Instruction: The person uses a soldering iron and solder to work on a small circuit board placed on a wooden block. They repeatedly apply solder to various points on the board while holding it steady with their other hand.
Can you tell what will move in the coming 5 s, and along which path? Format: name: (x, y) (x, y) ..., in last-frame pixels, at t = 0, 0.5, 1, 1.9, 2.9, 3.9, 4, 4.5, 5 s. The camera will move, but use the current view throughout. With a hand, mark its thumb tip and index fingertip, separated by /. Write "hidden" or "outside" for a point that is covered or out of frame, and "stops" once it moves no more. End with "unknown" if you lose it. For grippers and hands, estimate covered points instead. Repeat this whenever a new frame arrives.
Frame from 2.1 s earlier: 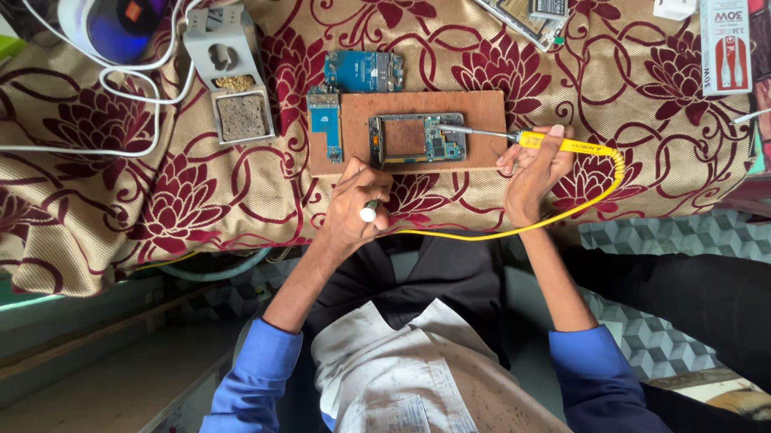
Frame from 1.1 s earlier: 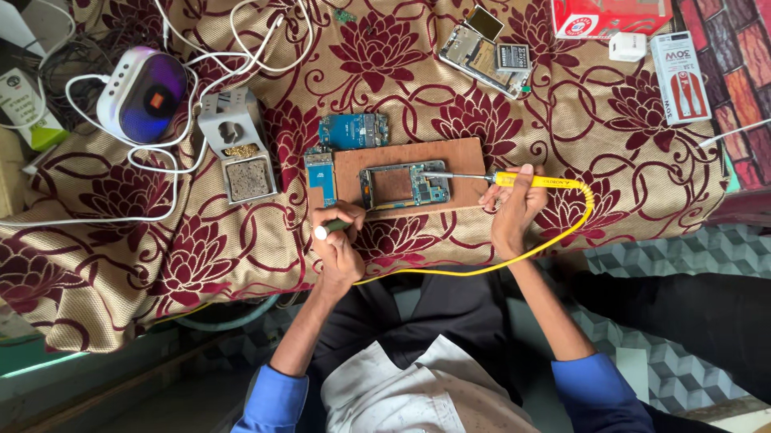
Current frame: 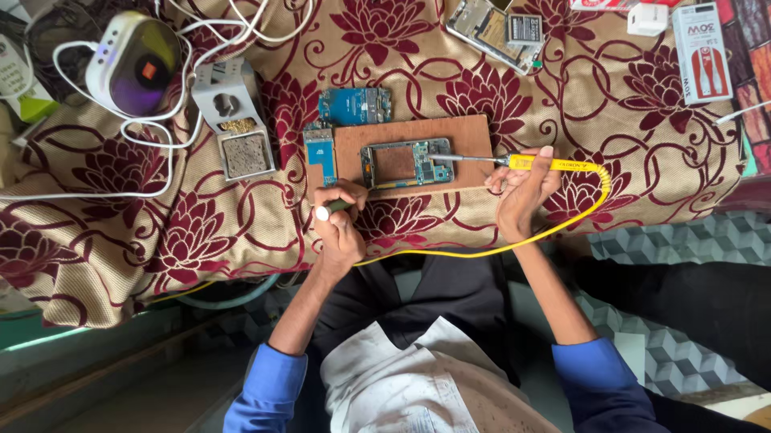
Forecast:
yellow soldering iron: (520, 161) (531, 164) (534, 168) (540, 162) (499, 174) (494, 166) (496, 168) (520, 179) (501, 178)
green screwdriver with white cap: (333, 208) (331, 207) (332, 210) (337, 218) stops
right hand: (552, 151)/(528, 155) (577, 159)/(544, 156) (575, 151)/(545, 165) (591, 150)/(555, 156) (518, 153)/(516, 174) (503, 150)/(510, 158) (506, 155)/(510, 166) (553, 173)/(544, 173) (527, 170)/(517, 172)

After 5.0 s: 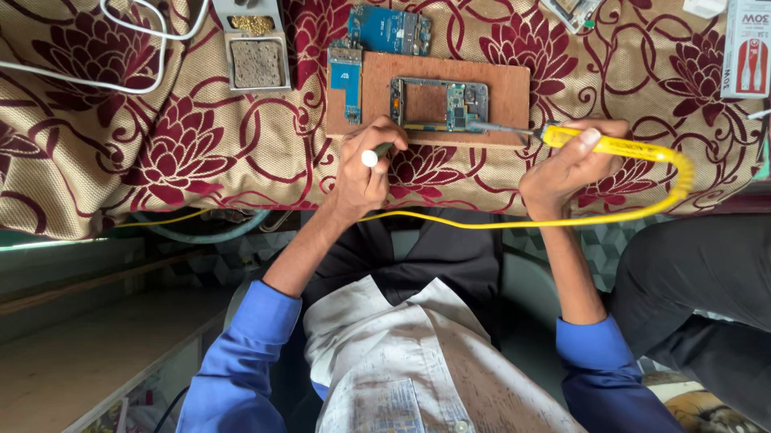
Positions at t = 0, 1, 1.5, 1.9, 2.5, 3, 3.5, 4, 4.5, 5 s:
yellow soldering iron: (555, 136) (554, 136) (543, 130) (543, 118) (530, 117) (566, 130) (573, 149) (570, 175) (570, 157) (588, 133)
green screwdriver with white cap: (376, 153) (376, 157) (375, 155) (376, 153) (373, 155) (375, 148) (373, 136) (374, 164) (387, 144) (378, 147)
phone frame with circuit board: (438, 105) (438, 105) (438, 105) (438, 105) (426, 93) (438, 104) (452, 87) stops
left hand: (390, 156)/(397, 142) (387, 167)/(400, 144) (386, 163)/(397, 141) (386, 162)/(398, 140) (381, 164)/(394, 142) (387, 151)/(394, 136) (385, 137)/(393, 121) (384, 165)/(393, 152) (401, 147)/(405, 131) (397, 144)/(399, 133)
right hand: (592, 130)/(572, 133) (592, 126)/(570, 135) (562, 112)/(558, 134) (552, 104)/(558, 116) (545, 105)/(541, 123) (594, 123)/(582, 130) (577, 167)/(590, 147) (581, 186)/(576, 168) (577, 164)/(576, 149) (609, 139)/(592, 127)

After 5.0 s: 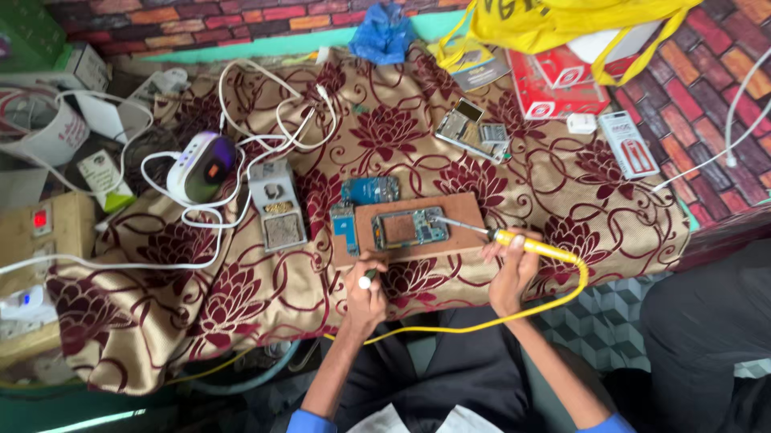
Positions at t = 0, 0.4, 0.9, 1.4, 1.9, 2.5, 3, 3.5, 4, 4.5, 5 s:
yellow soldering iron: (505, 237) (503, 233) (498, 235) (507, 219) (495, 229) (488, 223) (484, 240) (501, 233) stops
green screwdriver with white cap: (367, 278) (368, 276) (368, 275) (365, 271) (363, 274) (361, 268) (361, 280) (365, 276) (355, 269) (355, 270) (349, 278)
left hand: (378, 272)/(381, 266) (379, 276)/(386, 265) (376, 271)/(383, 262) (375, 273)/(380, 262) (370, 270)/(377, 260) (371, 270)/(379, 259) (374, 269)/(382, 258) (370, 277)/(379, 267) (361, 269)/(374, 256) (367, 271)/(375, 260) (360, 273)/(366, 263)
right hand: (517, 237)/(507, 232) (519, 233)/(503, 230) (511, 232)/(501, 230) (525, 222)/(512, 223) (509, 225)/(494, 223) (506, 225)/(490, 221) (504, 224)/(494, 226) (517, 227)/(504, 231) (509, 225)/(498, 230) (505, 226)/(497, 235) (514, 230)/(499, 227)

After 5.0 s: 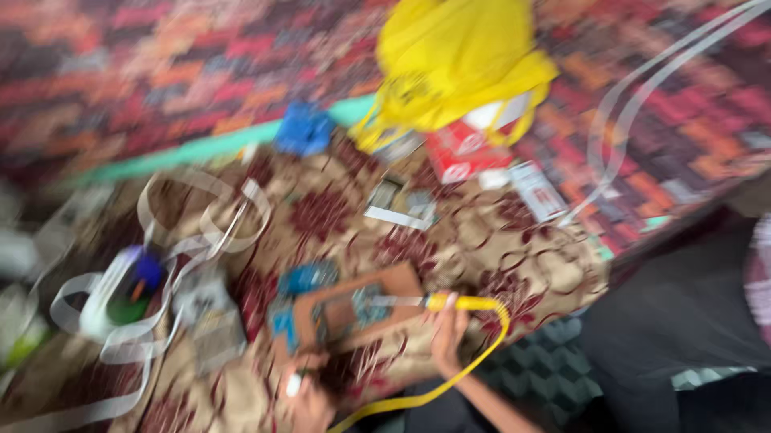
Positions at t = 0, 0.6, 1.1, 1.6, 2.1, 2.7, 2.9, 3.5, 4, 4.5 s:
green screwdriver with white cap: (298, 381) (311, 379) (306, 381) (311, 383) (314, 386) (318, 384) (320, 382) (319, 380) stops
left hand: (306, 373)/(315, 359) (313, 364)/(318, 353) (316, 377)/(322, 364) (317, 377)/(324, 367) (321, 377)/(329, 365) stops
right hand: (453, 295)/(440, 293) (447, 301)/(435, 298) (455, 294)/(443, 310) (451, 297)/(436, 299) (452, 298)/(439, 296) (455, 295)/(444, 294) (454, 297)/(444, 296) (455, 294)/(441, 292) (448, 298)/(437, 295) (444, 295)/(434, 292)

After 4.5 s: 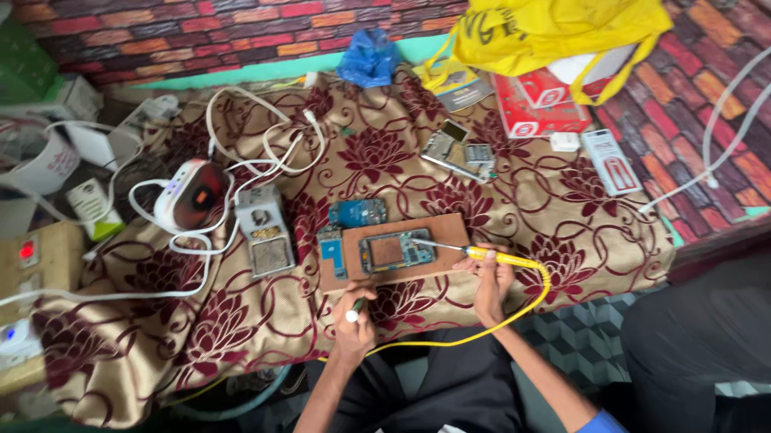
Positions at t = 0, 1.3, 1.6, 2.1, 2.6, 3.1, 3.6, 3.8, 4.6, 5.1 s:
yellow soldering iron: (477, 253) (448, 226) (471, 224) (496, 235) (485, 239) (485, 239) (456, 229) (450, 219) (456, 215) (489, 244)
right hand: (492, 251)/(480, 247) (451, 219)/(458, 233) (483, 217)/(480, 224) (514, 228)/(498, 231) (503, 230)/(487, 235) (496, 230)/(487, 237) (458, 219)/(461, 231) (448, 210)/(459, 225) (459, 204)/(464, 215) (506, 238)/(490, 243)

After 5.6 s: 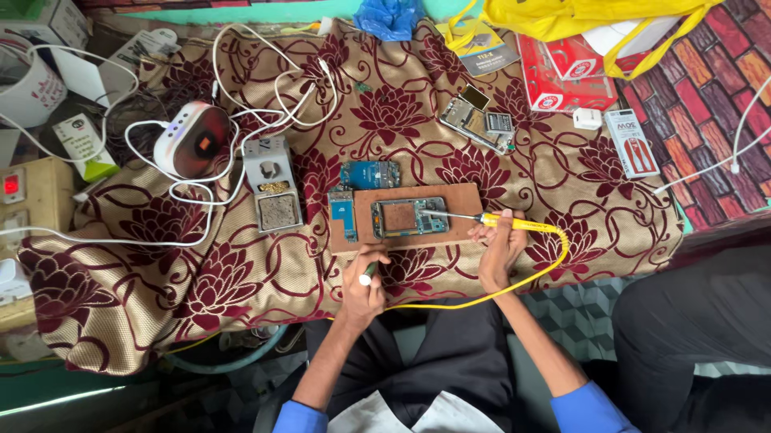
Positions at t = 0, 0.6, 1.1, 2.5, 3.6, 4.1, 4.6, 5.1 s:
yellow soldering iron: (490, 219) (466, 204) (492, 213) (497, 228) (501, 230) (496, 229) (500, 224) (491, 227)
green screwdriver with white cap: (369, 273) (369, 275) (372, 275) (360, 275) (368, 258) (365, 262) (354, 253) (362, 254)
left hand: (378, 267)/(381, 254) (382, 267)/(385, 254) (382, 270)/(385, 255) (372, 269)/(374, 258) (378, 254)/(378, 239) (380, 261)/(374, 248) (369, 260)/(369, 246) (371, 256)/(380, 236)
right hand: (506, 210)/(493, 216) (462, 193)/(470, 205) (505, 205)/(498, 209) (506, 216)/(508, 232) (503, 225)/(501, 219) (505, 232)/(497, 223) (510, 227)/(504, 219) (491, 229)/(494, 220)

